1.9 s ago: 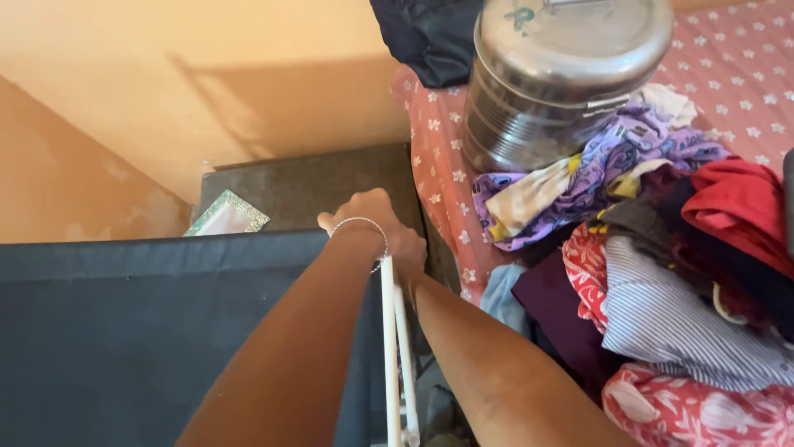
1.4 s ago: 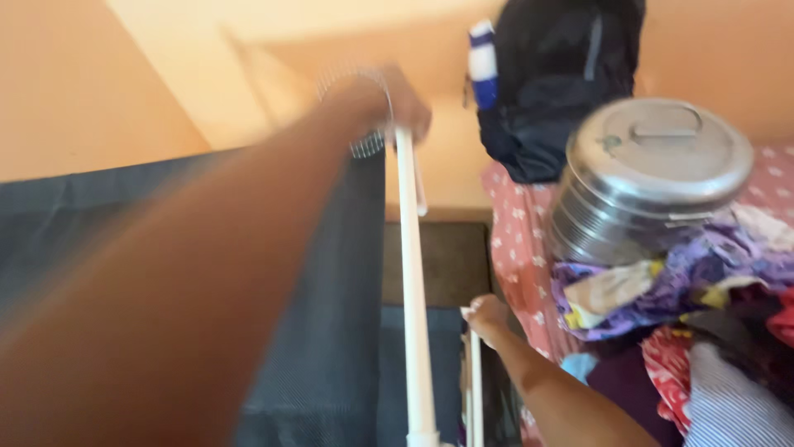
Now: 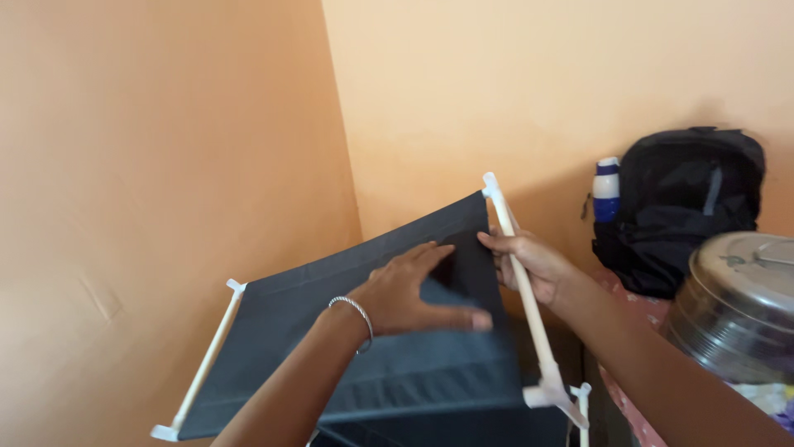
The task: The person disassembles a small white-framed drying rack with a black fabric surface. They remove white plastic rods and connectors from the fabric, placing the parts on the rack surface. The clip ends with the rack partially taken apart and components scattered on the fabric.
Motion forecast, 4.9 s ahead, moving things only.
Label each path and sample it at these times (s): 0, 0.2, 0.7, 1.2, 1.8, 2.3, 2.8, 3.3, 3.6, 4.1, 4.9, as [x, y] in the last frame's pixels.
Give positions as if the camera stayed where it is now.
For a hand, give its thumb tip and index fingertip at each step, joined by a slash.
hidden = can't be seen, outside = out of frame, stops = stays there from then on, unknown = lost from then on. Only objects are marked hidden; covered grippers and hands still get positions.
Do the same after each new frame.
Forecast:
black fabric shelf panel with white frame: [360, 335] [305, 329] [215, 412] outside outside outside outside outside outside outside outside
short white rod with pinkish sleeves: [568, 410] [526, 383] [431, 326] [301, 361] [285, 413] [259, 392] [306, 378] [279, 349] [261, 362] [261, 381] [321, 396]
short white plastic rod: [512, 219] [468, 214] [322, 198] [249, 340] [282, 349] [268, 362] [195, 407] [240, 372] [253, 379] [237, 392] [312, 407]
white plastic corner connector: [491, 186] [450, 178] [291, 185] hidden hidden hidden hidden hidden hidden hidden hidden
left hand: [476, 330]/[443, 245] [477, 383]/[472, 260] [364, 316]/[374, 298] [282, 383]/[271, 371] [232, 442]/[228, 430] outside/[181, 435] outside outside outside outside [252, 407]/[251, 395]
right hand: [482, 236]/[492, 237] [441, 218]/[444, 222] [324, 208]/[315, 231] [269, 340]/[282, 374] outside/[251, 434] outside/[203, 427] [251, 398]/[284, 391] [242, 371]/[253, 370] [240, 381]/[262, 385] [213, 394]/[232, 405] [271, 403]/[284, 417]

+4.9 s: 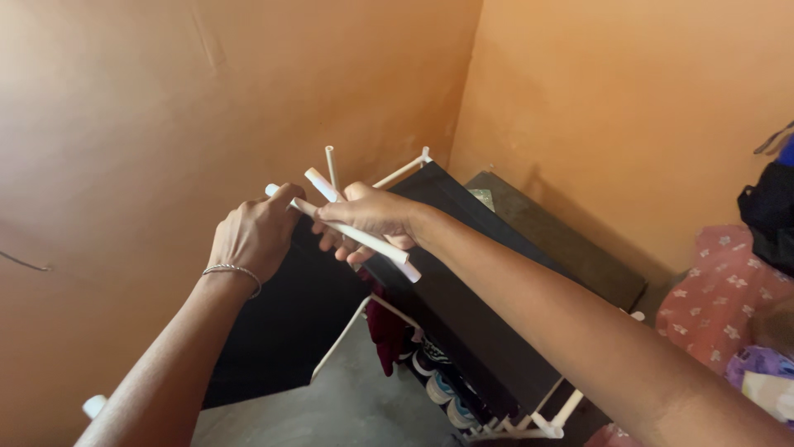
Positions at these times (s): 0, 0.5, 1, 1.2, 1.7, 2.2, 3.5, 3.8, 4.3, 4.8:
black fabric shelf panel with white frame: [279, 329] [286, 350] [286, 334] [283, 331] [272, 317] [214, 331] [70, 276] [133, 280] [200, 305] [251, 302]
short white rod with pinkish sleeves: [363, 226] [372, 232] [370, 231] [371, 232] [378, 239] [432, 235] [364, 240] [384, 216] [345, 236] [334, 283]
short white plastic rod: [352, 232] [380, 254] [345, 222] [344, 220] [377, 244] [422, 241] [355, 238] [375, 213] [336, 231] [324, 289]
short white plastic rod: [397, 312] [408, 370] [390, 356] [380, 353] [388, 338] [326, 319] hidden [412, 190] [422, 215] [373, 162]
white plastic corner connector: hidden hidden hidden hidden hidden hidden hidden hidden [380, 162] [301, 145]
left hand: [296, 209]/[297, 198] [321, 222]/[320, 219] [305, 228]/[326, 206] [307, 222]/[323, 201] [315, 212]/[319, 203] [215, 210]/[210, 207] [57, 169]/outside [94, 177]/[49, 155] [83, 226]/[43, 209] [325, 179]/[291, 133]
right hand: [315, 211]/[323, 231] [318, 219]/[335, 238] [342, 227]/[357, 234] [342, 226]/[357, 234] [326, 229]/[332, 240] [378, 221]/[398, 229] [329, 197]/[346, 201] [352, 193]/[358, 195] [318, 210]/[319, 220] [282, 254]/[296, 223]

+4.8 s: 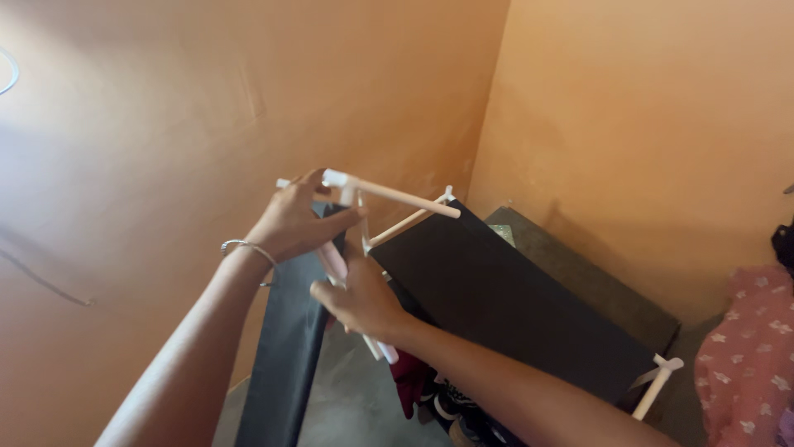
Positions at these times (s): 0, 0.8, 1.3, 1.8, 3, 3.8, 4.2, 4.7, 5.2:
black fabric shelf panel with white frame: [288, 335] [313, 337] [289, 347] [264, 322] [318, 288] [335, 285] [333, 289] [328, 278] [298, 260]
short white rod with pinkish sleeves: [366, 317] [483, 314] [493, 328] [508, 341] stops
short white plastic rod: [357, 323] [481, 308] [498, 321] [504, 315] stops
short white plastic rod: [363, 221] [363, 221] [363, 221] [363, 221] [383, 227] [392, 214] [385, 214] [395, 203] [445, 286]
short white plastic rod: [407, 199] [401, 223] [361, 247] [345, 238] [395, 237] [391, 236] [402, 240] [392, 234] [354, 214]
white plastic corner connector: [340, 183] [253, 233] [233, 244] [236, 225] [335, 215] [338, 221] [338, 226] [326, 223] [283, 200]
left hand: [362, 215]/[329, 171] [348, 239]/[338, 244] [327, 262]/[326, 253] [339, 260]/[343, 254] [375, 262]/[385, 246] [386, 260]/[389, 249] [380, 261]/[382, 249] [371, 263]/[381, 244] [330, 259]/[329, 249]
right hand: [319, 288]/[331, 256] [458, 293]/[464, 300] [484, 292]/[498, 278] [424, 229]/[431, 218] [375, 247]/[378, 253] [388, 243]/[386, 239] [387, 235]/[394, 228] [402, 207]/[400, 209] [434, 250]/[433, 250]

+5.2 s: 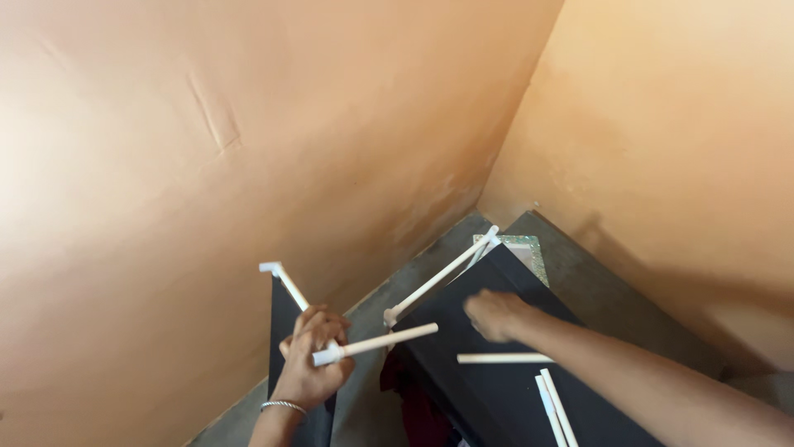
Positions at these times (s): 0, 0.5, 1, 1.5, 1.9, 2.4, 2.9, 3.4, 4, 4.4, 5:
black fabric shelf panel with white frame: [295, 366] outside outside outside outside outside outside outside outside outside outside
short white plastic rod: [391, 339] [337, 405] outside hidden hidden outside outside outside stops
white plastic corner connector: [270, 268] [223, 283] [154, 334] [30, 402] outside outside [355, 437] [493, 354] [379, 310] [334, 351] [302, 385]
left hand: [342, 360]/[341, 345] [296, 392]/[288, 385] outside/[199, 446] outside outside outside outside outside outside [328, 376]/[307, 317] [341, 345]/[348, 378]
right hand: [483, 324]/[480, 322] [272, 383]/[306, 415] outside outside outside [521, 412]/[531, 410] [545, 411]/[555, 397] [428, 386]/[430, 371] [407, 430]/[399, 357] outside/[403, 436] outside

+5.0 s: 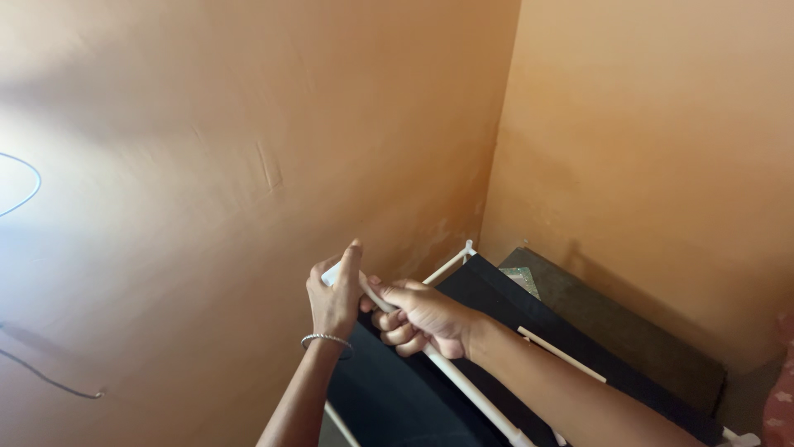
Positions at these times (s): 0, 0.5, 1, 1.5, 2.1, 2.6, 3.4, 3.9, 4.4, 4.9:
black fabric shelf panel with white frame: [397, 391] [387, 401] [389, 405] [392, 406] [393, 404] [382, 400] [397, 379] [397, 392] [335, 407] [301, 401]
white plastic corner connector: [335, 273] [323, 269] [325, 269] [327, 275] hidden hidden [356, 290] [343, 295] [361, 288] [367, 314]
left hand: [354, 246]/[359, 275] [342, 254]/[331, 266] [351, 259]/[337, 268] [357, 265]/[346, 276] [362, 266]/[364, 276] [367, 284]/[368, 295] [328, 252]/[371, 281] [331, 283]/[357, 314] [339, 292]/[356, 325] [347, 294]/[348, 323]
right hand: [374, 275]/[378, 311] [356, 282]/[366, 320] [365, 286]/[373, 322] [371, 290]/[374, 326] [372, 291]/[373, 326] [354, 306]/[374, 340] [358, 311]/[365, 284] [343, 309]/[356, 287] [346, 294]/[379, 302] [366, 327]/[373, 309]

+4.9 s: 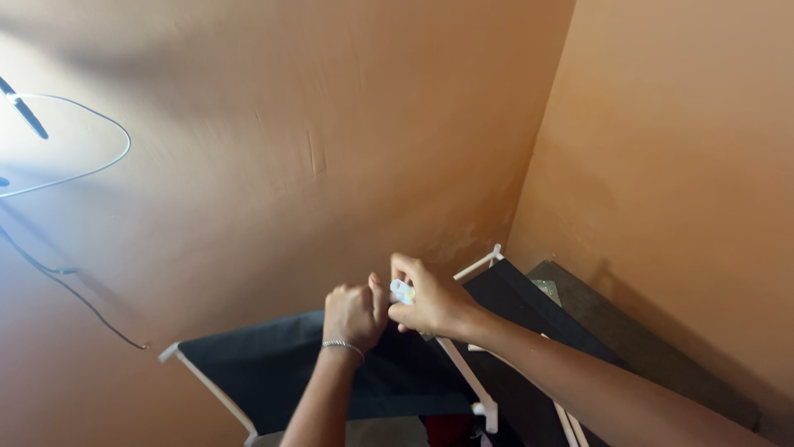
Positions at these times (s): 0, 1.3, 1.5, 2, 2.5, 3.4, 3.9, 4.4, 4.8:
black fabric shelf panel with white frame: [329, 372] [358, 399] [361, 395] [367, 385] [345, 378] [402, 393] [404, 406] [415, 426] [397, 436]
white plastic corner connector: [402, 292] [500, 309] [503, 312] [515, 322] [534, 336] stops
left hand: [378, 279]/[376, 308] [321, 290]/[332, 332] [315, 287]/[328, 331] [248, 312]/[279, 345] [227, 319]/[259, 356] [355, 296]/[376, 301] [320, 275]/[344, 299] [306, 274]/[331, 290] [291, 273]/[310, 288]
right hand: [396, 309]/[404, 293] [501, 309]/[505, 298] [478, 302]/[481, 299] [449, 293]/[441, 280] [439, 245]/[428, 244] [364, 278]/[365, 267] [367, 296]/[384, 301] [342, 316]/[367, 320] [327, 311]/[329, 334]

